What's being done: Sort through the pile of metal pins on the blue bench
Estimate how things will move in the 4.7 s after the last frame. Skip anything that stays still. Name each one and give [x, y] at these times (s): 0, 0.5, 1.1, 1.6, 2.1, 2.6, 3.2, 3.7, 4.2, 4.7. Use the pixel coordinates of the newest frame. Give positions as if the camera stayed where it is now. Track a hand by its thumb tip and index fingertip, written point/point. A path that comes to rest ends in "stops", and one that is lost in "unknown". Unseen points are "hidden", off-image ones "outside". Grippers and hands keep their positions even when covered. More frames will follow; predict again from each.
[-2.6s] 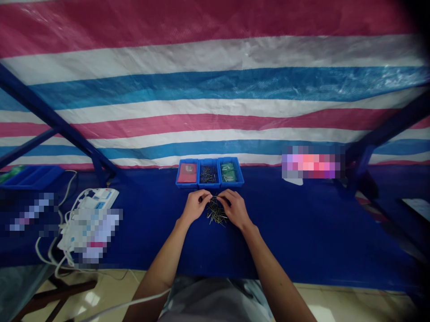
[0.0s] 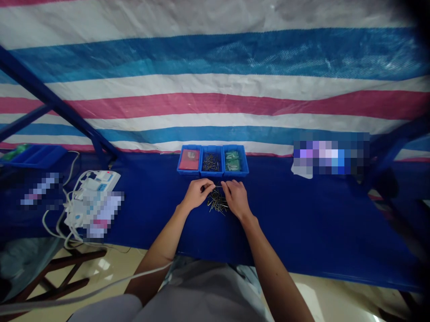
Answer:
thin metal pin: [218, 186] [206, 165] hidden hidden hidden hidden hidden hidden hidden hidden
left hand: [215, 186]/[214, 189] [203, 168]/[203, 170] [214, 181]/[215, 179] [212, 181]/[215, 180] [216, 187]/[217, 187] [214, 187]/[215, 186] [216, 189]/[217, 190] stops
right hand: [222, 184]/[225, 194] [229, 189]/[227, 189] [230, 195]/[225, 196] [231, 186]/[228, 188] [223, 187]/[219, 188] [219, 189]/[218, 187] [220, 188]/[216, 189] [219, 189]/[219, 192] [221, 188]/[218, 188] [220, 187]/[220, 192]

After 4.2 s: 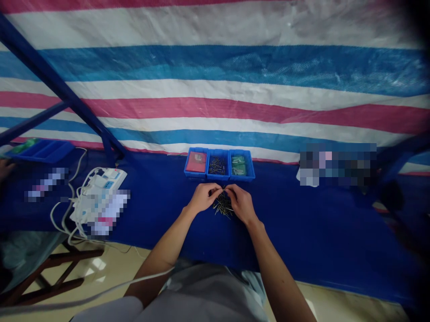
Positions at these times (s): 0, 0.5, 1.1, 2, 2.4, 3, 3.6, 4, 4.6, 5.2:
right hand: [228, 190]/[224, 190] [227, 190]/[226, 194] [228, 191]/[223, 191] [228, 189]/[227, 195] [228, 189]/[226, 190] [228, 190]/[224, 192] [228, 189]/[231, 200] [229, 190]/[232, 199] [229, 191]/[228, 192] [229, 190]/[228, 192]

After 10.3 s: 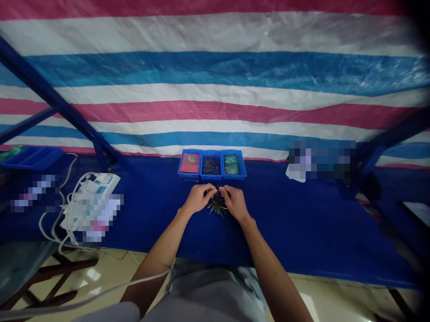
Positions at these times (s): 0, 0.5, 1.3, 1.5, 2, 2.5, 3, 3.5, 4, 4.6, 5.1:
thin metal pin: [218, 190] [218, 190] [205, 168] hidden hidden hidden hidden hidden hidden hidden hidden
left hand: [217, 190]/[217, 194] [216, 189]/[215, 194] [201, 172]/[200, 168] [203, 174]/[200, 168] [210, 183]/[212, 183] [210, 183]/[211, 183] [215, 188]/[216, 185] [216, 190]/[217, 191] stops
right hand: [221, 188]/[224, 199] [222, 190]/[220, 192] [228, 188]/[225, 189] [228, 188]/[224, 187] [223, 187]/[217, 185] [226, 187]/[222, 189] [225, 186]/[222, 187] [220, 190]/[216, 187] [221, 189]/[217, 191] [219, 191]/[214, 188] [221, 190]/[216, 191]

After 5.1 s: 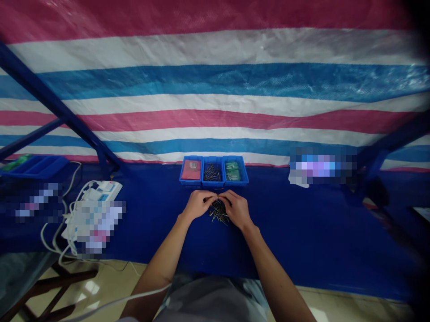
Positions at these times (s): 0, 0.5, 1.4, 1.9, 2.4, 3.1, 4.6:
thin metal pin: [218, 197] [217, 197] [221, 196] [221, 198] [220, 204] [218, 224] [222, 212]
left hand: [217, 197]/[218, 201] [216, 196]/[219, 199] [220, 198]/[222, 202] [221, 199]/[218, 207] [216, 209]/[220, 213] [219, 231]/[213, 242] [223, 207]/[218, 219]
right hand: [222, 196]/[217, 198] [221, 196]/[219, 200] [223, 194]/[227, 207] [221, 198]/[225, 209] unknown

